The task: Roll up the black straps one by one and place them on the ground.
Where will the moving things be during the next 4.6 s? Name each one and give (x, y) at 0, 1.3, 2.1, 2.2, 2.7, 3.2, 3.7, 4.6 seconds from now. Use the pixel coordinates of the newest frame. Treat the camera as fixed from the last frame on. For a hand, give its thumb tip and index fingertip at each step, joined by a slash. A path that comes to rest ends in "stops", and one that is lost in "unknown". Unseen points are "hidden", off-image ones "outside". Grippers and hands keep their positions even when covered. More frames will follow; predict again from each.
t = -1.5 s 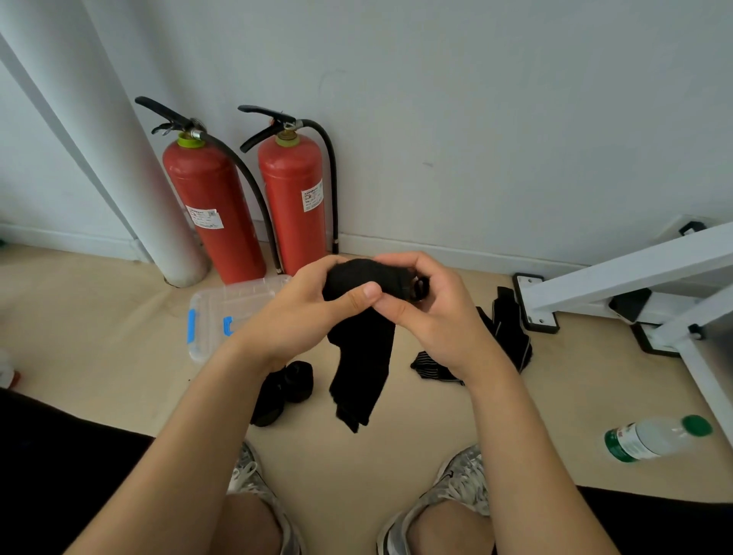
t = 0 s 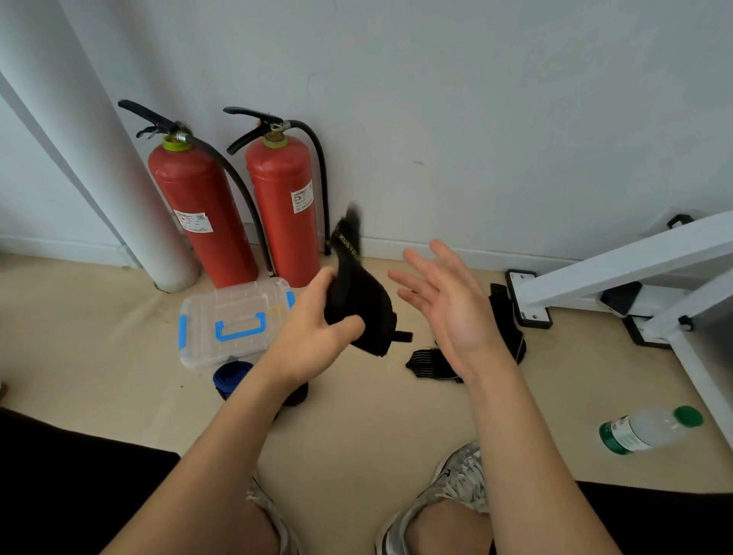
black wrist strap with yellow lettering: (360, 298) (363, 297) (356, 313) (356, 297) (363, 313) (368, 308) (361, 308) (373, 315)
left hand: (359, 322)/(365, 294) (351, 298)/(363, 281) (326, 291)/(355, 277) (330, 304)/(366, 288) (363, 330)/(359, 278) (370, 298)/(372, 301) (368, 298)/(363, 293) (358, 294)/(372, 296)
right hand: (427, 261)/(429, 242) (341, 321)/(364, 283) (364, 320)/(353, 304) (367, 295)/(376, 313) (373, 294)/(366, 295) (380, 287)/(373, 299) (370, 283)/(370, 295) (370, 298)/(370, 288)

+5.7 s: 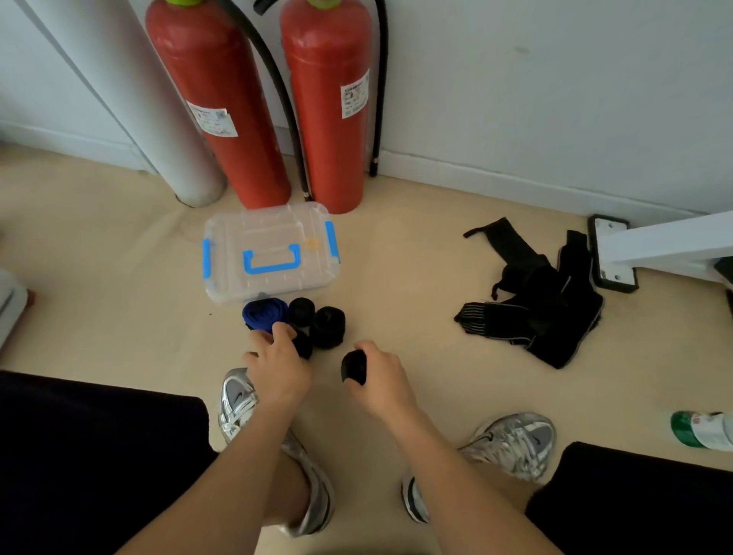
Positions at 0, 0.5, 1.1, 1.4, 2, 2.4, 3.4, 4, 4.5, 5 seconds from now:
black wrist strap with yellow lettering: (355, 366) (358, 365) (321, 368) stops
black strap with grey stripes: (499, 322) (499, 322) (495, 325) (417, 334) (406, 345) (420, 315) (402, 354) (404, 356) (382, 342) (384, 330)
black strap with grey stripes: (575, 307) (575, 307) (575, 307) (510, 295) (490, 309) (475, 320) (492, 347) (497, 354) (554, 337) (515, 409)
black wrist strap with yellow lettering: (527, 270) (527, 270) (527, 270) (485, 255) (637, 493) stops
left hand: (294, 363)/(288, 339) (342, 322)/(342, 317) (422, 349)/(429, 356) (417, 340)/(416, 312) (385, 329)/(391, 329) (401, 307)/(408, 312) (407, 332)/(447, 317) (444, 304)/(436, 328) (392, 308)/(381, 339) (417, 314)/(423, 318)
right hand: (347, 381)/(356, 346) (354, 380)/(351, 364) (503, 347)/(517, 312) (439, 353)/(430, 315) (451, 341)/(445, 333) (514, 299)/(507, 281) (521, 286)/(475, 287) (534, 271)/(509, 283) (629, 243)/(621, 255) (487, 363)/(493, 368)

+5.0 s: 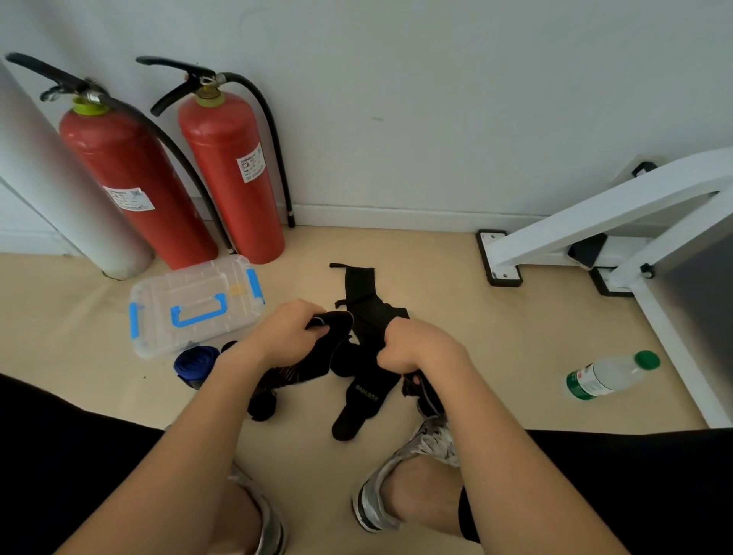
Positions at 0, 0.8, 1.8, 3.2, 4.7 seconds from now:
black strap with grey stripes: (312, 352) (308, 289) (321, 298) (262, 269) (270, 240)
black strap with grey stripes: (426, 392) (412, 401) (420, 382) (376, 253) (328, 105)
left hand: (324, 326)/(331, 329) (266, 260)/(280, 256) (310, 271)/(324, 268) (302, 190)/(328, 203) (336, 121)/(329, 149)
right hand: (389, 355)/(396, 359) (375, 348)/(373, 322) (327, 367)/(335, 375) (375, 235)/(363, 139) (337, 56)/(331, 57)

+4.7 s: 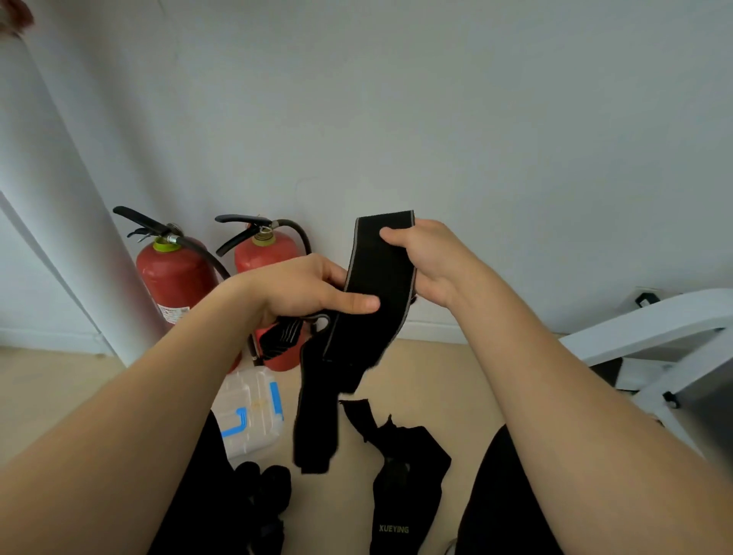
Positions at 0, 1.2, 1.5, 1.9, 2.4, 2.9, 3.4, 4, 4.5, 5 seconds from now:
black strap with grey stripes: (316, 395) (368, 376) (378, 308) (371, 315) (382, 295) (386, 280) (382, 292) (330, 316) (350, 341) (364, 326)
black strap with grey stripes: (376, 286) (434, 261) (405, 318) (394, 357) (398, 351) (403, 343) (411, 324) (403, 313) (392, 299) (402, 320)
left hand: (381, 297)/(371, 311) (333, 304)/(378, 299) (352, 264)/(378, 262) (344, 255)/(372, 229) (376, 352)/(370, 342) (360, 375)/(347, 364) (369, 268)/(364, 277) (345, 254)/(347, 254) (365, 264)/(369, 262) (364, 242)/(378, 248)
right hand: (379, 235)/(373, 233) (416, 248)/(423, 222) (430, 284)/(390, 290) (364, 289)/(379, 285) (415, 233)/(403, 230) (415, 238)/(408, 250) (400, 259)/(378, 266) (418, 254)/(390, 242) (406, 217)/(390, 209) (395, 239)/(384, 214)

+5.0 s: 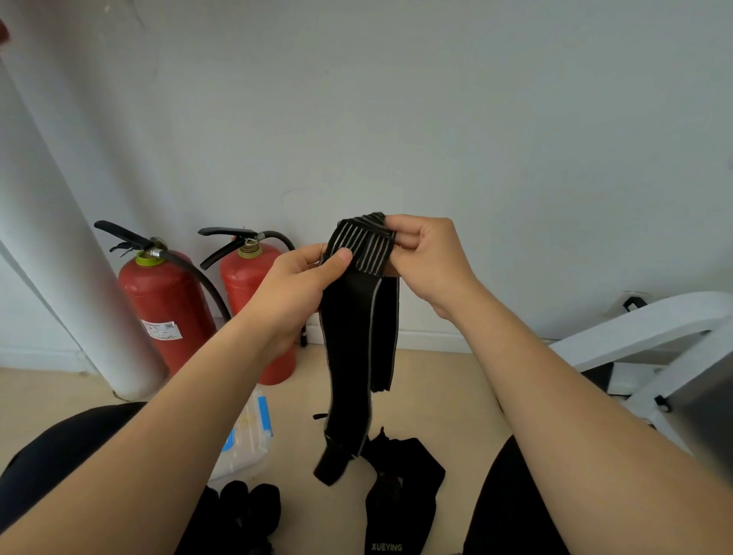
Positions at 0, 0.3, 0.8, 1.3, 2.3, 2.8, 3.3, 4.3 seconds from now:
black strap with grey stripes: (348, 338) (350, 322) (343, 314) (341, 330) (336, 388) (319, 451) (331, 507) (316, 472)
black strap with grey stripes: (385, 332) (382, 299) (376, 331) (371, 324) (365, 265) (374, 286) (364, 320) (333, 332)
left hand: (346, 252)/(361, 259) (343, 244)/(350, 254) (331, 233)/(339, 246) (326, 231)/(325, 244) (361, 316)/(359, 324) (342, 365)/(333, 386) (332, 438)/(332, 456) (320, 235)/(327, 250)
right hand: (378, 249)/(366, 225) (369, 254)/(361, 227) (354, 265)/(347, 229) (350, 264)/(347, 240) (369, 269)/(360, 251) (372, 228)/(420, 213) (368, 244)/(390, 215) (326, 253)/(330, 246)

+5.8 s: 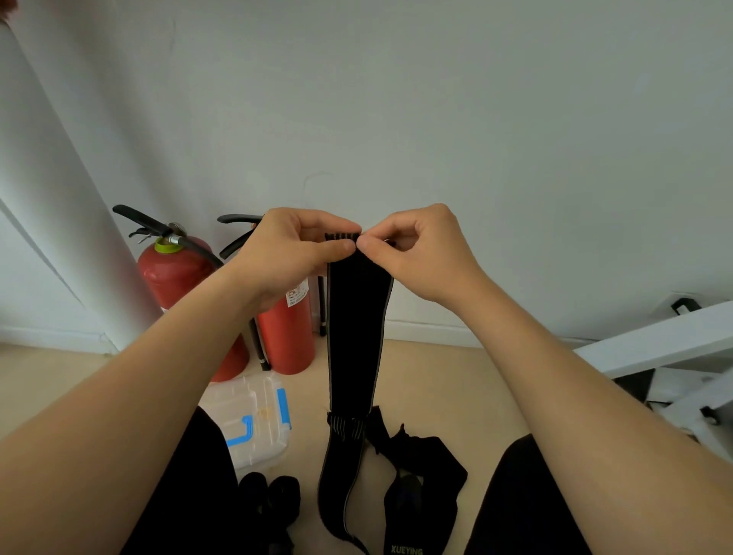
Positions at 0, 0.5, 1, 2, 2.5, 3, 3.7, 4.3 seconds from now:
black strap with grey stripes: (340, 481) (342, 457) (352, 452) (353, 458) (352, 445) (355, 444) (347, 427) (352, 404)
black strap with grey stripes: (357, 326) (361, 312) (359, 309) (364, 308) (354, 301) (362, 305) (357, 294) (359, 286)
left hand: (348, 247)/(355, 234) (355, 229)/(366, 249) (364, 257)/(358, 239) (352, 216)/(364, 259) (352, 224)/(359, 250) (352, 229)/(371, 249) (357, 234)/(364, 233) (356, 220)/(367, 242)
right hand: (367, 241)/(364, 243) (368, 248)/(367, 236) (375, 233)/(365, 251) (367, 242)/(365, 225) (369, 246)/(361, 233) (380, 230)/(367, 226) (382, 218)/(366, 236) (379, 224)/(371, 218)

